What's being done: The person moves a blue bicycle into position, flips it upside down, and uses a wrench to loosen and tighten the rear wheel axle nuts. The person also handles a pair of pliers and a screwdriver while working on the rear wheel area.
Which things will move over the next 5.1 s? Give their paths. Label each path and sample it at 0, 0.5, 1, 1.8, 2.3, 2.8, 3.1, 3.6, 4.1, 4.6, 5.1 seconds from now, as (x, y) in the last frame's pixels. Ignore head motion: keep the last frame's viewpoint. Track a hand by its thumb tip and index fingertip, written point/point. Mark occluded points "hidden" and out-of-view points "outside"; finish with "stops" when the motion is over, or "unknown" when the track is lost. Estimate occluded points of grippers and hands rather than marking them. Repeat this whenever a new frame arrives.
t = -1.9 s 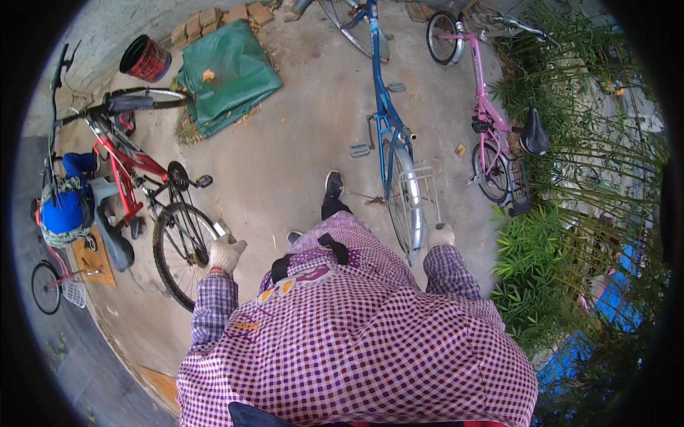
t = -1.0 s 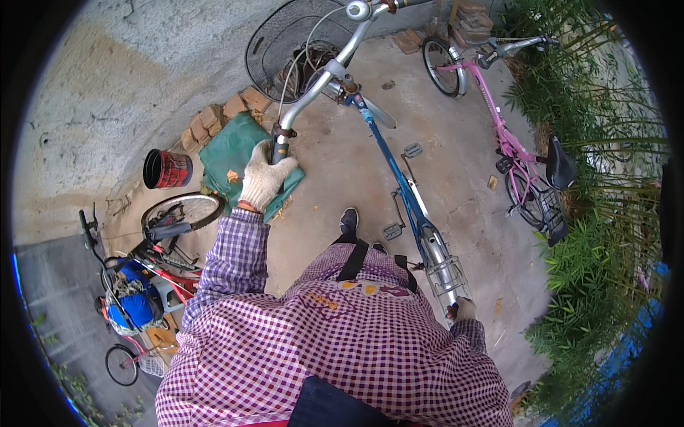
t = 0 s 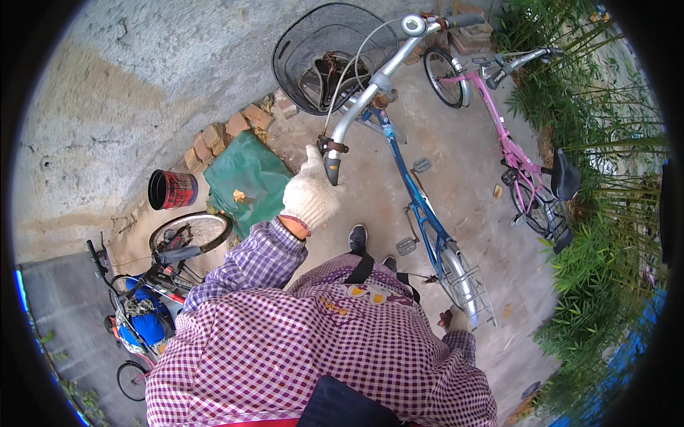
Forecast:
blue bicycle with wire basket: (409, 187) (397, 183) (423, 166) (366, 129) (363, 126) (382, 129) (374, 128) (373, 141) (394, 110) (395, 85) (542, 207)
black bicycle saddle: (331, 81) (331, 81) (331, 81) (331, 81) (284, 44) (298, 28) (287, 52) (290, 65) (316, 25) (300, 21) (300, 21)
left hand: (340, 187)/(309, 152) (319, 202)/(282, 165) (317, 124)/(302, 122) (271, 90)/(267, 92) (273, 68)/(271, 69) (289, 34)/(281, 36) (274, 44)/(268, 45) (281, 73)/(272, 73) (305, 25)/(300, 23) (264, 17)/(251, 17) (534, 238)/(522, 236)
right hand: (452, 307)/(450, 307) (459, 290)/(457, 289) (487, 257)/(483, 260) (424, 243)/(423, 244) (420, 240)/(419, 239) (430, 252)/(430, 252) (430, 238)/(430, 239) (429, 249)/(429, 250) (446, 208)/(445, 210) (461, 172)/(457, 174) (555, 279)/(552, 286)

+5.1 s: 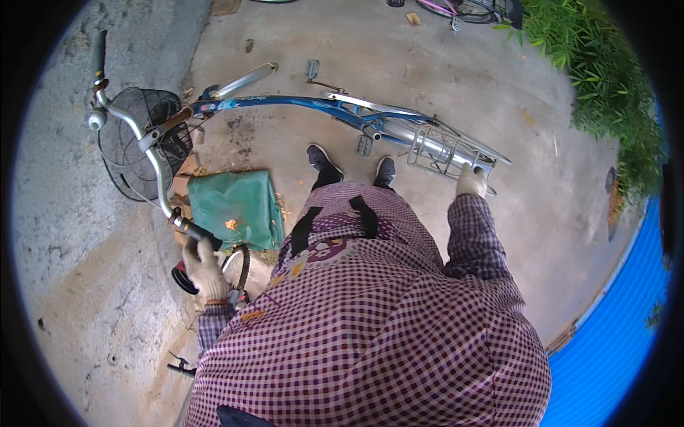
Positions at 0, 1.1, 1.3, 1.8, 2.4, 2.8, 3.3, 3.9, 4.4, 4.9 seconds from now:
blue bicycle with wire basket: (315, 105) (301, 120) (274, 119) (227, 127) (397, 113) (441, 132) (461, 133) (485, 125) (482, 122) (386, 129)
black bicycle saddle: (160, 133) (150, 111) (129, 96) (98, 96) (203, 52) (264, 45) (254, 85) (254, 119) (235, 166) (202, 205)
left hand: (200, 239)/(199, 239) (179, 221)/(167, 213) (148, 215)/(137, 212) (112, 218)/(102, 215) (203, 186)/(190, 180) (247, 188)/(235, 173) (313, 223)/(292, 204) (365, 238)/(335, 222) (382, 251)/(355, 247) (276, 232)/(265, 238)
right hand: (467, 163)/(476, 171) (472, 203)/(469, 213) (448, 179)/(453, 184) (412, 178)/(420, 180) (478, 173)/(479, 179) (478, 164)/(484, 166) (500, 206)/(503, 207) (520, 213)/(520, 216) (510, 219)/(511, 221) (508, 219)/(512, 221)

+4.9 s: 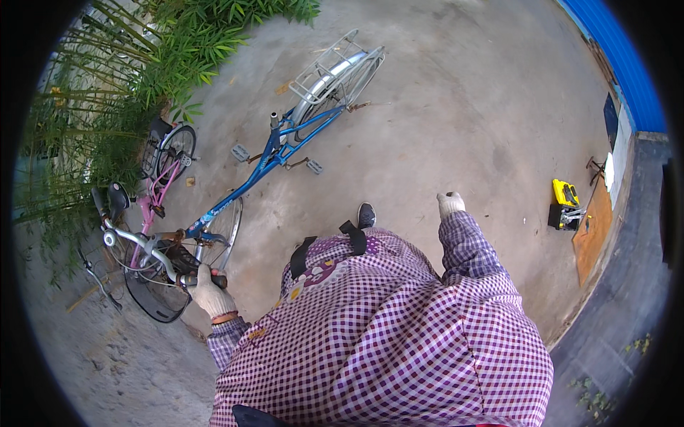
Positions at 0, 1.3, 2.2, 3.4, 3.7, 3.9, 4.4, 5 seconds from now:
blue bicycle with wire basket: (258, 174) (228, 203) (231, 187) (183, 209) (205, 199) (204, 196) (237, 168) (316, 95)
black bicycle saddle: (178, 262) (174, 306) (165, 283) (120, 241) (134, 223) (132, 215) (128, 175) (169, 64)
left hand: (205, 264)/(200, 269) (182, 274)/(184, 273) (187, 267)/(190, 271) (149, 247)/(143, 249) (165, 242)/(159, 240) (173, 247)/(164, 243) (187, 240)/(173, 231) (228, 223)/(212, 201)
right hand: (439, 195)/(448, 196) (414, 196)/(422, 198) (416, 195)/(423, 195) (303, 241)/(315, 238) (315, 238)/(326, 237) (320, 240)/(328, 243) (358, 223)/(361, 237) (456, 202)/(436, 216)

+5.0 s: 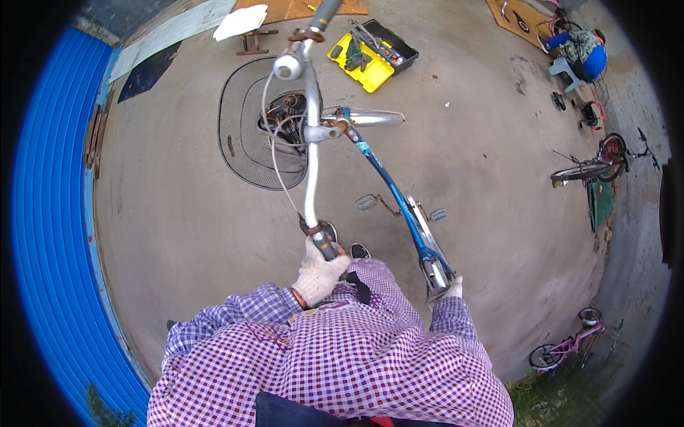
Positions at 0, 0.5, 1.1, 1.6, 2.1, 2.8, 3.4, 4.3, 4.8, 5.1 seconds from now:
blue bicycle with wire basket: (393, 190) (435, 188) (518, 99) outside outside outside outside stops
black bicycle saddle: (289, 117) (378, 74) (500, 48) outside outside outside outside outside outside outside
left hand: (346, 260)/(326, 243) (310, 202)/(310, 182) outside outside outside outside outside outside outside outside
right hand: (460, 276)/(444, 286) (486, 280)/(473, 284) (531, 190)/(518, 190) (530, 56)/(519, 55) (510, 46)/(500, 43) (524, 18)/(521, 16) outside stops

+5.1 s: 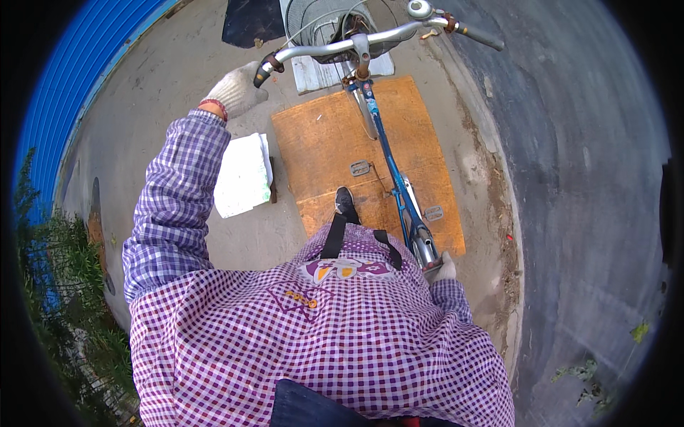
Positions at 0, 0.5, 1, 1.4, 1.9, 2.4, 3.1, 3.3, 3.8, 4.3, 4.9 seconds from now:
blue bicycle with wire basket: (392, 169) (420, 164) (472, 165) (476, 172) (471, 177) (489, 171) (478, 157) (470, 150) (439, 141) (406, 120) (418, 134)
black bicycle saddle: (351, 30) (380, 28) (442, 33) (438, 62) (418, 85) (418, 88) (374, 105) (372, 88) (338, 78) (280, 63) (300, 47)
left hand: (261, 94)/(258, 76) (272, 80)/(269, 67) (312, 76)/(308, 59) (314, 109)/(305, 100) (297, 135)/(289, 125) (330, 173)/(309, 145) (332, 206)/(300, 185) (334, 188)/(304, 168) (310, 168)/(292, 156) (282, 172)/(261, 160) (268, 175)/(254, 161)
right hand: (448, 251)/(439, 258) (456, 238)/(448, 245) (485, 222)/(479, 228) (492, 215)/(500, 224) (504, 211)/(499, 216) (517, 216)/(513, 221) (513, 197)/(513, 197) (512, 205)/(512, 206) (492, 202)/(494, 203) (489, 202)/(491, 201) (493, 217)/(498, 216)

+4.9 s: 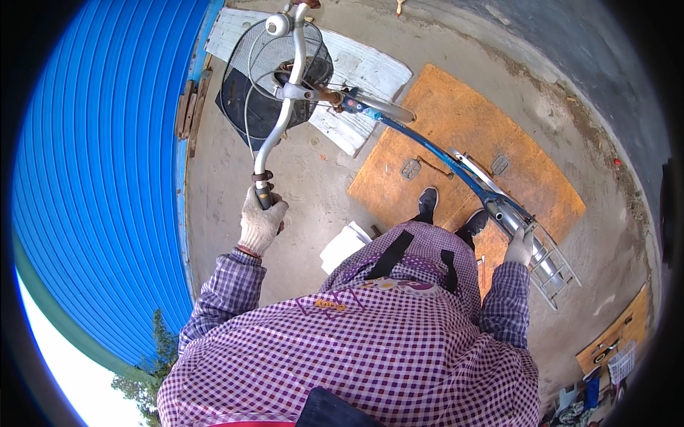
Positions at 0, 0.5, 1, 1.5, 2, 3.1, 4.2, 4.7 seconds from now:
blue bicycle with wire basket: (433, 149) (416, 154) (433, 165) (427, 138) (429, 132) (447, 136) (514, 150) (524, 148)
black bicycle saddle: (302, 77) (289, 80) (309, 77) (309, 77) (299, 73) (203, 62) (515, 106) (534, 113)
left hand: (284, 204)/(271, 191) (281, 211)/(267, 195) (249, 197)/(249, 196) (271, 88)/(269, 92) (295, 76)/(288, 85) (183, 65)/(181, 74) (523, 93)/(507, 89) (540, 105)/(530, 100)
right hand: (523, 229)/(529, 228) (520, 234)/(523, 235) (518, 246)/(520, 246) (504, 204)/(504, 208) (515, 208)/(515, 212) (523, 215)/(523, 218) (547, 216)/(546, 220) (545, 205)/(546, 207)

